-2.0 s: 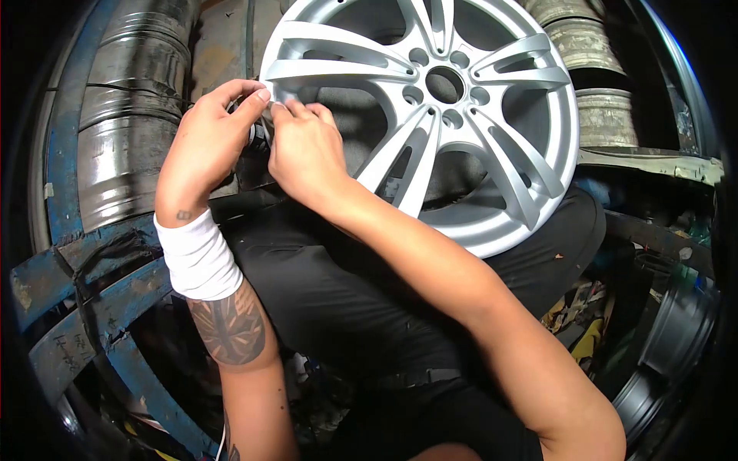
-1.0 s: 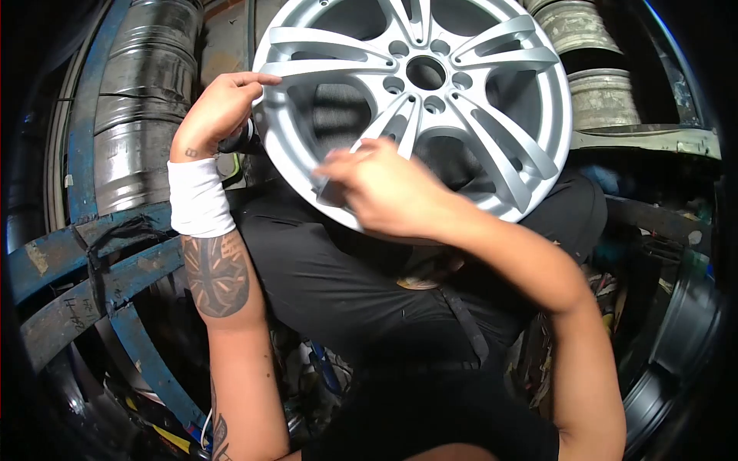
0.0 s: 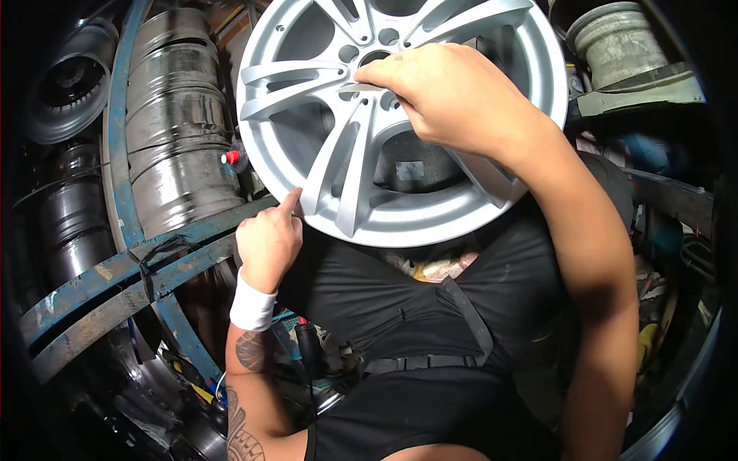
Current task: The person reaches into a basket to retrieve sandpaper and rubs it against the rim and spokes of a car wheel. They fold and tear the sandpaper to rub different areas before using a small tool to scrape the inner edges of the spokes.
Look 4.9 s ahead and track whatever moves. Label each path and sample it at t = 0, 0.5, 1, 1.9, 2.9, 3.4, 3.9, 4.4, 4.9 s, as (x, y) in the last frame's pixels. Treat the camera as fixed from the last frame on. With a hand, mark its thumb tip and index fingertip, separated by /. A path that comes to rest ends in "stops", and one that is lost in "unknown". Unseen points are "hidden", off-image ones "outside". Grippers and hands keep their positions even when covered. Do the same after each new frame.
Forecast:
silver alloy car wheel: (390, 78) (395, 81) (394, 82) (384, 83) (351, 85) (333, 95) stops
worn grey sandpaper piece: (364, 88) (365, 81) (374, 92) (384, 117) (415, 233) (384, 232) (423, 228) (372, 231) (433, 228)
left hand: (285, 218)/(292, 186) (276, 230)/(290, 184) (373, 276)/(336, 223) (390, 281)/(387, 221) (292, 98)/(303, 77) (315, 79)/(319, 66) (304, 78)/(311, 63) (314, 76)/(326, 64) (318, 93)/(332, 81)
right hand: (405, 91)/(377, 79) (407, 82)/(369, 69) (420, 95)/(384, 79) (420, 113)/(394, 100) (431, 243)/(422, 235) (414, 241)/(398, 229) (434, 242)/(424, 227) (398, 247)/(384, 232) (429, 245)/(436, 224)

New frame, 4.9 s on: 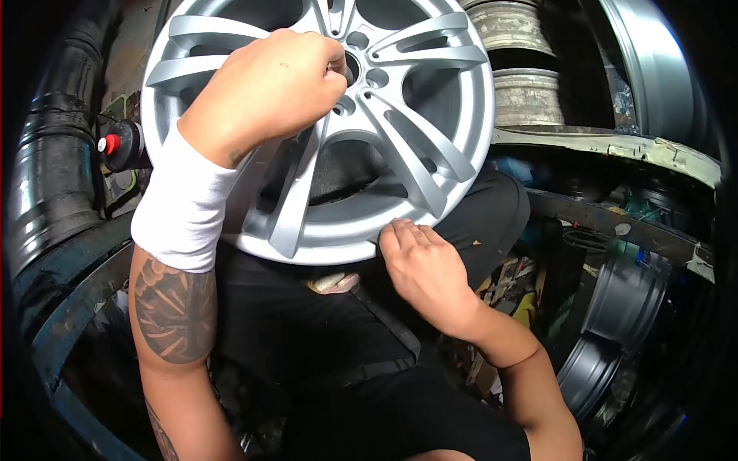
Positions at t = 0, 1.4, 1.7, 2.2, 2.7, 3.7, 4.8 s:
worn grey sandpaper piece: (385, 240) hidden (478, 109) (459, 144) (426, 163) (318, 246) hidden
left hand: (324, 72)/(327, 65) (347, 190)/(351, 180) (350, 260)/(347, 220) (381, 256)/(375, 218) (345, 255)/(335, 238) (331, 138)/(332, 132) (363, 267)/(359, 236)
right hand: (383, 256)/(387, 235) (390, 237)/(360, 224) (453, 112)/(445, 104) (416, 150)/(420, 148) (405, 169)/(388, 167) (348, 255)/(329, 247) (453, 85)/(443, 75)

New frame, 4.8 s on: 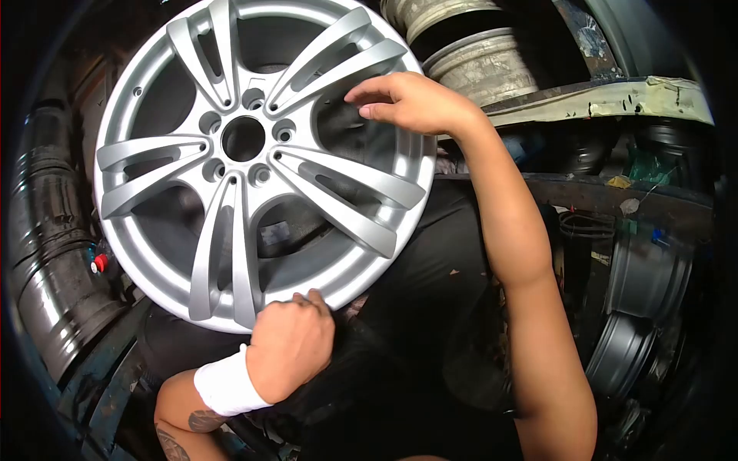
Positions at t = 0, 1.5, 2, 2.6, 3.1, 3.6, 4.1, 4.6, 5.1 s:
worn grey sandpaper piece: hidden hidden hidden hidden hidden (282, 402) (287, 395) (294, 387) (292, 329)
dark grey folded sandpaper: hidden hidden hidden hidden (234, 282) (200, 239) (192, 226) (182, 210) (170, 189)
left hand: (316, 328)/(309, 298) (389, 272)/(387, 225) (254, 296)/(272, 284) (164, 252)/(183, 246) (177, 220)/(234, 206) (175, 185)/(205, 174) (176, 189)/(207, 191) (166, 198)/(200, 196) (182, 186)/(196, 163)
right hand: (364, 103)/(354, 94) (406, 122)/(428, 82) (346, 302)/(335, 284) (320, 332)/(298, 313) (267, 295)/(216, 247) (287, 299)/(298, 294) (328, 402)/(307, 390) (341, 356)/(303, 334) (328, 316)/(310, 304)

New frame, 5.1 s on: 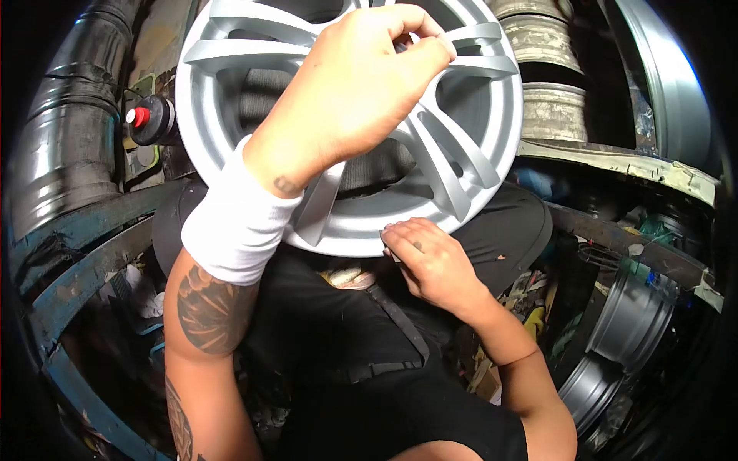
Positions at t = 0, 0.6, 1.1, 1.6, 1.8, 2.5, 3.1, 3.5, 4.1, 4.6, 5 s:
worn grey sandpaper piece: (390, 244) (415, 235) (367, 245) (403, 252) (359, 259) (382, 256) (435, 237) (466, 216) (507, 189) (495, 239) (437, 228)
dark grey folded sandpaper: (402, 44) (404, 54) (380, 28) (390, 66) (391, 49) hidden hidden hidden hidden hidden hidden
left hand: (449, 49)/(437, 45) (446, 54)/(444, 65) (428, 35)/(426, 48) (425, 63)/(408, 62) (426, 52)/(410, 53) (416, 93)/(401, 81) (395, 163)/(387, 158) (380, 173)/(380, 166) (378, 268)/(406, 218) (362, 239)/(347, 231) (368, 143)/(350, 139)
right hand: (399, 254)/(389, 235) (423, 254)/(406, 233) (388, 258)/(381, 238) (392, 257)/(384, 239) (372, 260)/(363, 243) (378, 258)/(375, 239) (410, 250)/(414, 249) (384, 246)/(383, 246) (491, 175)/(473, 168) (459, 235)/(470, 235) (432, 238)/(430, 229)

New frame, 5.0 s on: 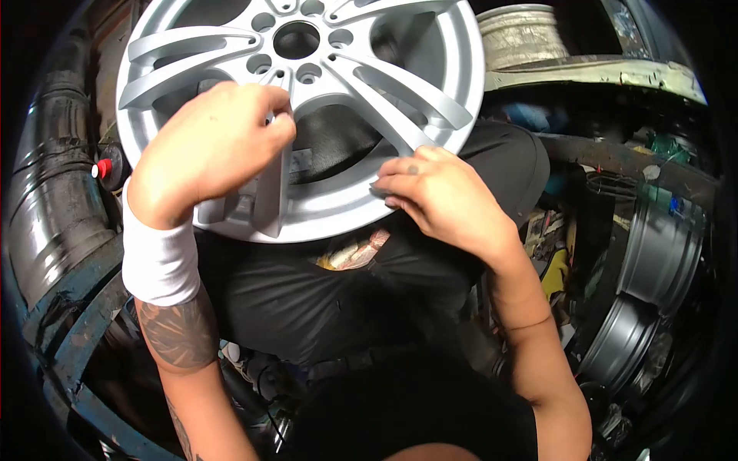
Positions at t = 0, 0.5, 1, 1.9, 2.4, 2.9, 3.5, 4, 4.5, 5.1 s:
worn grey sandpaper piece: (379, 189) (373, 194) (374, 195) hidden hidden (394, 75) (349, 108) (366, 102) (391, 14) (389, 25)
dark grey folded sandpaper: hidden hidden hidden hidden hidden hidden hidden (267, 76) (299, 105) hidden
left hand: (280, 120)/(270, 122) (274, 101)/(264, 103) (287, 110)/(275, 105) (285, 104)/(270, 100) (260, 77)/(247, 76) (136, 138)/(158, 142) (135, 49)/(134, 83) outside/(283, 27) (296, 103)/(296, 88) (386, 210)/(371, 188)
right hand: (395, 200)/(393, 190) (367, 206)/(376, 203) (369, 204)/(374, 198) (363, 204)/(373, 202) (339, 211)/(338, 209) (382, 43)/(375, 65) (345, 75)/(327, 90) (357, 78)/(343, 80) (406, 0)/(387, 8) (406, 21)/(385, 25)

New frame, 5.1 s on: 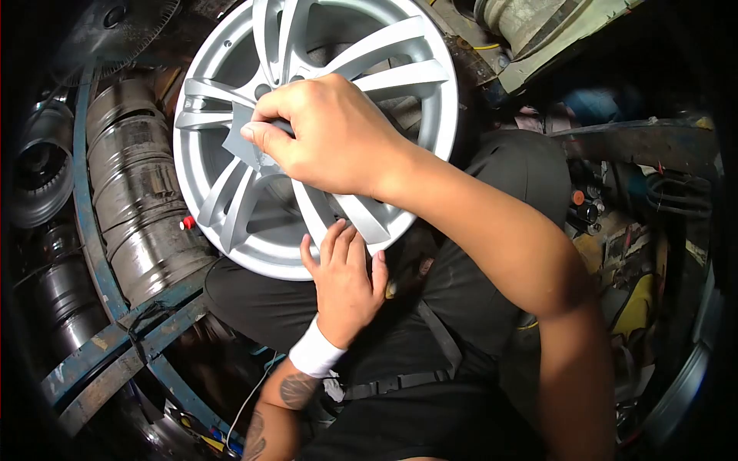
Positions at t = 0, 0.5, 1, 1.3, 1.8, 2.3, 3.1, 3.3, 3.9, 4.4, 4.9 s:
worn grey sandpaper piece: (251, 138) (253, 152) hidden hidden hidden hidden hidden hidden (248, 372) (240, 358) (273, 332)
left hand: (376, 256)/(362, 237) (382, 270)/(366, 267) (530, 361)/(523, 352) (512, 360)/(507, 351) (496, 353)/(491, 346) (483, 348)/(477, 343) (467, 343)/(462, 338) (465, 343)/(460, 338) (492, 368)/(488, 360) (293, 368)/(303, 375) (275, 339)/(282, 336)
right hand: (252, 133)/(261, 130) (252, 147)/(265, 138) (266, 410)/(265, 401) (334, 424)/(335, 416) (317, 435)/(315, 426) (309, 439)/(309, 430) (299, 440)/(304, 428) (300, 436)/(303, 425) (260, 376)/(261, 370) (248, 363)/(251, 355) (261, 373)/(257, 364)

